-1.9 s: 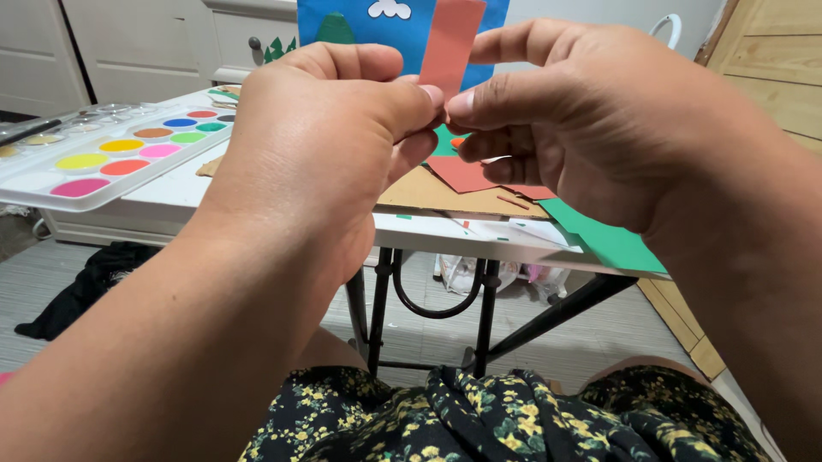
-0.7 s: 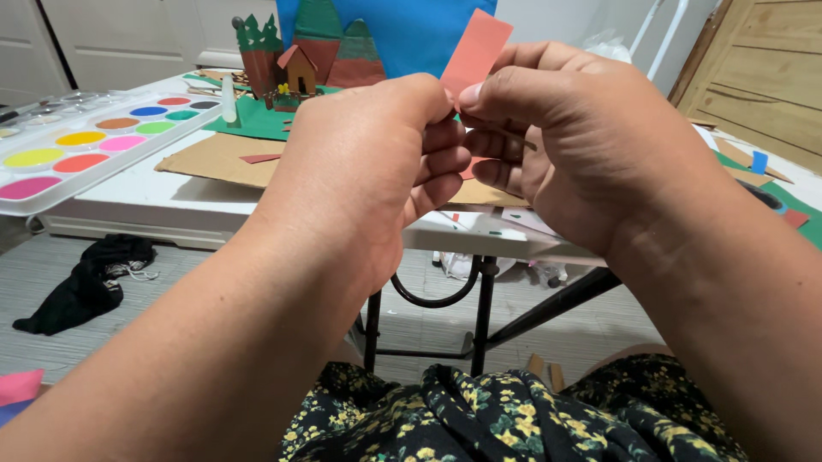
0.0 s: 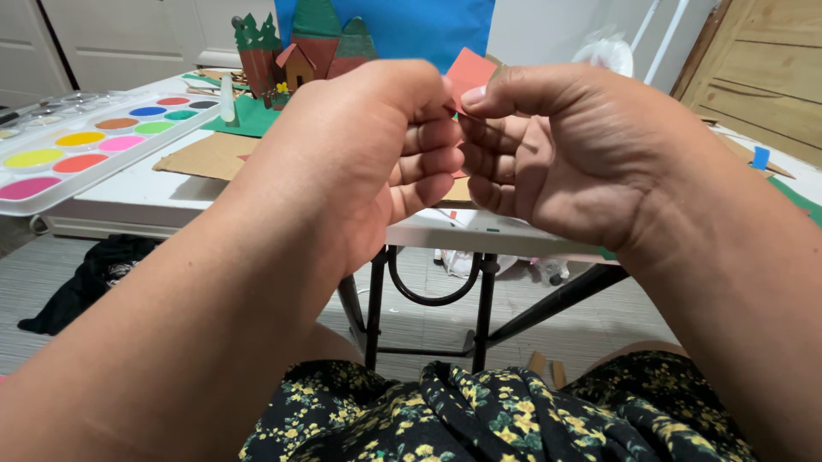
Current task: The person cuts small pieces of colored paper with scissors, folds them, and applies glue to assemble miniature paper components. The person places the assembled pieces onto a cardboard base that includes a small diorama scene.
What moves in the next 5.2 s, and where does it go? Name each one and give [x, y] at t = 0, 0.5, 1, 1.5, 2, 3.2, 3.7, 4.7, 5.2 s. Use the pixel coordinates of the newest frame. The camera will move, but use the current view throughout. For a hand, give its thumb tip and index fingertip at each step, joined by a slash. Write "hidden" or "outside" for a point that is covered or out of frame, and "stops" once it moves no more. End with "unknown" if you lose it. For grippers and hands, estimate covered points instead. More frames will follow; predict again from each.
red paper strip: [469, 74] [455, 63] [451, 62] [435, 75] [436, 80] [412, 54] [409, 67] [441, 35] [462, 15]
wooden matchstick: [505, 129] [486, 118] [487, 124] [460, 137] [453, 145] [423, 120] [444, 95] [506, 20] [509, 48]
left hand: [441, 91]/[447, 112] [425, 92]/[432, 113] [424, 95]/[438, 107] [416, 93]/[426, 102] [439, 110]/[462, 104] [420, 81]/[424, 83] [391, 64]/[396, 71] [417, 59]/[396, 58] [420, 39]/[385, 132]
right hand: [473, 96]/[465, 106] [479, 72]/[472, 80] [475, 74]/[474, 72] [455, 99]/[452, 73] [458, 100]/[454, 78] [444, 101]/[440, 85] [454, 94]/[441, 89] outside/[470, 30] [501, 26]/[500, 39]

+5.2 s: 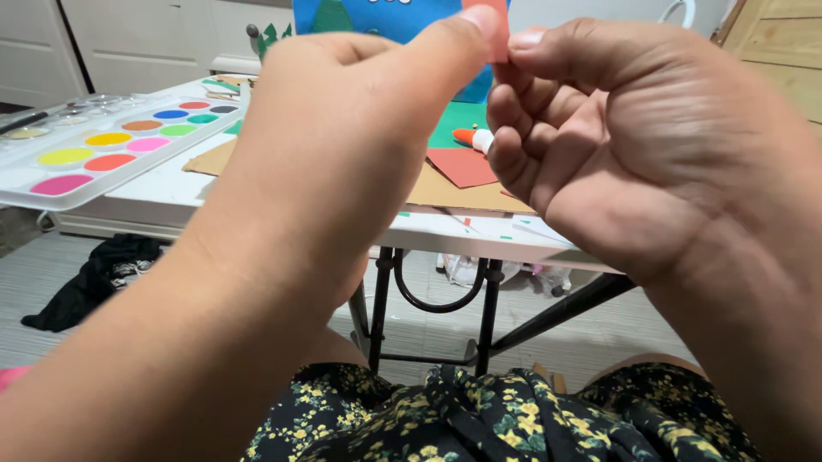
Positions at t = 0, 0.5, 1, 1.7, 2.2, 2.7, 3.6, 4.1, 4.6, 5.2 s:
red paper strip: [488, 28] [468, 41] [484, 44] [488, 54] [487, 45] [484, 43] [456, 41] stops
wooden matchstick: [535, 62] [536, 85] [525, 112] [504, 140] [491, 126] [490, 122] hidden hidden hidden hidden
left hand: [448, 51]/[409, 140] [456, 80]/[431, 134] [495, 20]/[468, 62] [452, 101]/[433, 134] [444, 52]/[439, 79] [440, 93]/[432, 132] [425, 75]/[432, 113] [418, 75]/[422, 103] [423, 92]/[416, 127] [416, 66]/[425, 77]
right hand: [525, 40]/[522, 51] [531, 26]/[508, 49] [519, 60]/[509, 42] [493, 83]/[483, 92] [492, 73]/[492, 81] [489, 74]/[488, 82] [480, 90]/[480, 66] [481, 97]/[471, 77] [479, 93]/[469, 73] [482, 94]/[457, 75]

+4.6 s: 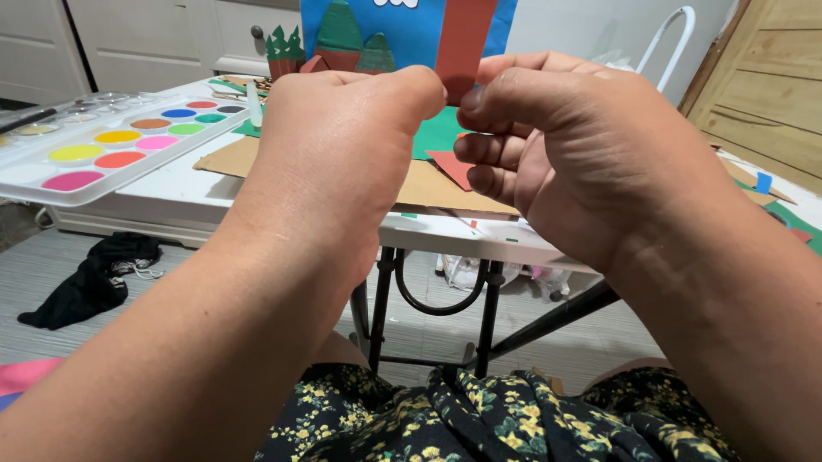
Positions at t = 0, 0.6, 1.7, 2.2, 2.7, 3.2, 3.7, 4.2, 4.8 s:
red paper strip: [462, 46] [460, 44] [443, 54] [441, 53] [465, 50] [470, 35] [454, 41] [457, 55] [457, 61]
wooden matchstick: hidden hidden [498, 97] [511, 93] [514, 81] [517, 68] [520, 54] hidden hidden
left hand: [427, 95]/[419, 128] [421, 70]/[429, 80] [438, 72]/[443, 86] [451, 83]/[462, 93] [436, 89]/[449, 88] [462, 87]/[475, 97] [471, 71]/[481, 92] [456, 91]/[471, 96] [457, 86]/[464, 91]
right hand: [480, 96]/[471, 77] [483, 98]/[460, 79] [471, 118]/[480, 105] [471, 115]/[486, 97] [479, 83]/[490, 75] [490, 66]/[486, 69] [510, 74]/[499, 63] [491, 97]/[486, 82] [487, 102]/[479, 93]

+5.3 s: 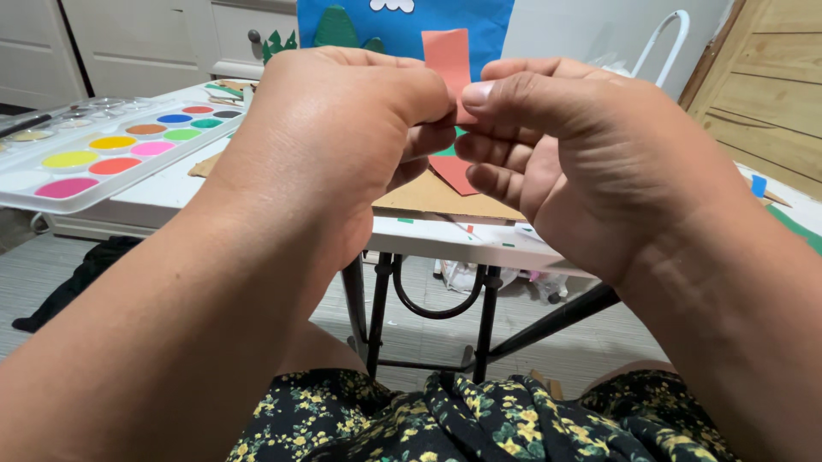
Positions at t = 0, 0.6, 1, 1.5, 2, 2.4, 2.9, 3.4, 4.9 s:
red paper strip: [448, 69] [457, 81] [470, 82] [502, 86] [512, 111] [524, 110] [519, 139] [512, 143] [536, 142]
wooden matchstick: hidden hidden hidden hidden [523, 164] [515, 153] [505, 180] [499, 179] [524, 194]
blue-handled scissors: [750, 222] [750, 222] [750, 222] [750, 222] [750, 222] [750, 222] [713, 123] [784, 323] [617, 297]
left hand: [448, 91]/[455, 105] [456, 96]/[451, 98] [465, 118]/[447, 101] [483, 110]/[474, 100] [479, 119]/[478, 122] [485, 113]/[481, 109] [484, 137]/[491, 126] [481, 140]/[490, 133] [504, 147]/[490, 139]
right hand: [482, 102]/[474, 88] [485, 104]/[484, 82] [484, 101]/[484, 93] [501, 100]/[508, 96] [578, 136]/[587, 103] [674, 233]/[677, 190] [730, 174]/[716, 150] [773, 327]/[637, 332] [636, 256]/[521, 303]

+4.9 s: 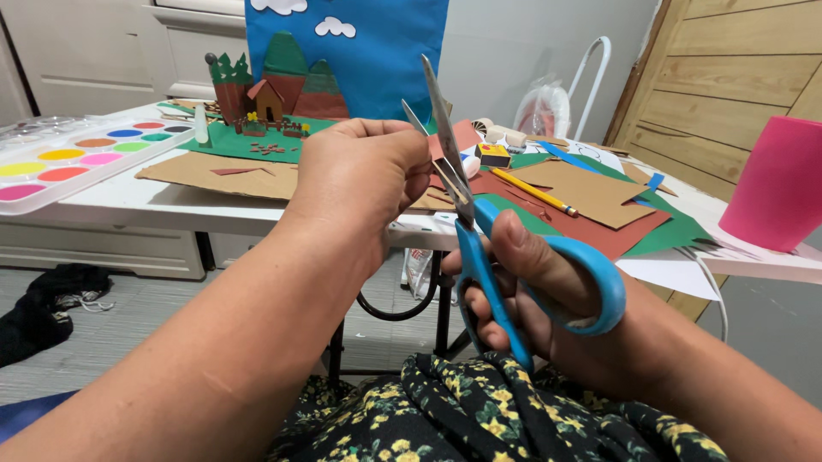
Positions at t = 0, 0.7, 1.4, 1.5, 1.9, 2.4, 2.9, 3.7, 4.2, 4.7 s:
red paper strip: [453, 139] [411, 142] [360, 187] [358, 189] [361, 193] [365, 198] [365, 196] [354, 188] stops
wooden matchstick: [448, 182] [384, 186] [339, 188] [334, 193] [338, 194] [343, 194] [348, 195] [323, 183] [327, 179] [328, 180]
blue-handled scissors: [495, 237] [560, 165] [552, 198] stops
white glue bottle with orange tip: [462, 166] [462, 166] [462, 166] [462, 166] [424, 159] [449, 119] [397, 122] stops
left hand: [428, 144]/[417, 138] [406, 140]/[399, 130] [346, 166]/[343, 161] [343, 164]/[336, 160] [358, 200]/[330, 197] [356, 189]/[335, 195] [343, 199]/[342, 193] [342, 166]/[344, 171] [342, 164]/[338, 165] [341, 163]/[338, 165]
right hand: [522, 217]/[453, 274] [528, 194]/[528, 201] [532, 154]/[556, 141] [476, 138]/[503, 136] [440, 184]/[468, 183] [473, 92]/[449, 107] [390, 105]/[399, 101] [385, 102]/[398, 96] [384, 104]/[398, 99] [387, 106]/[400, 103]

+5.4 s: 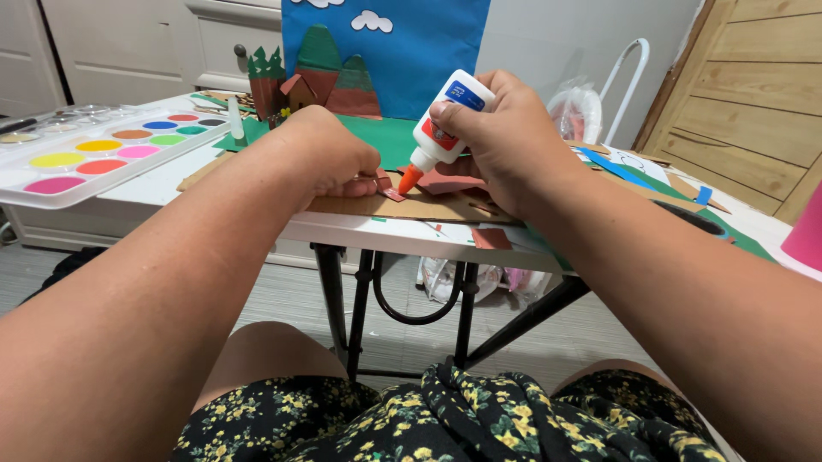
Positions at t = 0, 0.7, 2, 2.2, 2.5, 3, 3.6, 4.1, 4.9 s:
red paper strip: [390, 190] [391, 185] [421, 208] [418, 208] hidden hidden hidden hidden [476, 174]
wooden matchstick: [365, 178] [370, 180] hidden hidden hidden hidden hidden [442, 218] [464, 130]
white glue bottle with orange tip: [450, 123] [475, 110] [528, 177] [528, 177] [528, 177] [528, 177] [528, 177] [528, 177] hidden
left hand: [376, 164]/[381, 175] [379, 167]/[381, 173] [409, 198]/[398, 200] [404, 208]/[392, 211] [414, 215]/[398, 217] [424, 255]/[403, 226] [401, 236]/[442, 199] [393, 236]/[410, 228] [477, 173]/[473, 213]
right hand: [437, 104]/[451, 94] [473, 93]/[482, 83] [500, 137]/[505, 140] [510, 142]/[511, 146] [501, 149]/[503, 153] [453, 193]/[452, 198] [476, 156]/[466, 175] [466, 206]/[461, 219] [489, 157]/[479, 183]

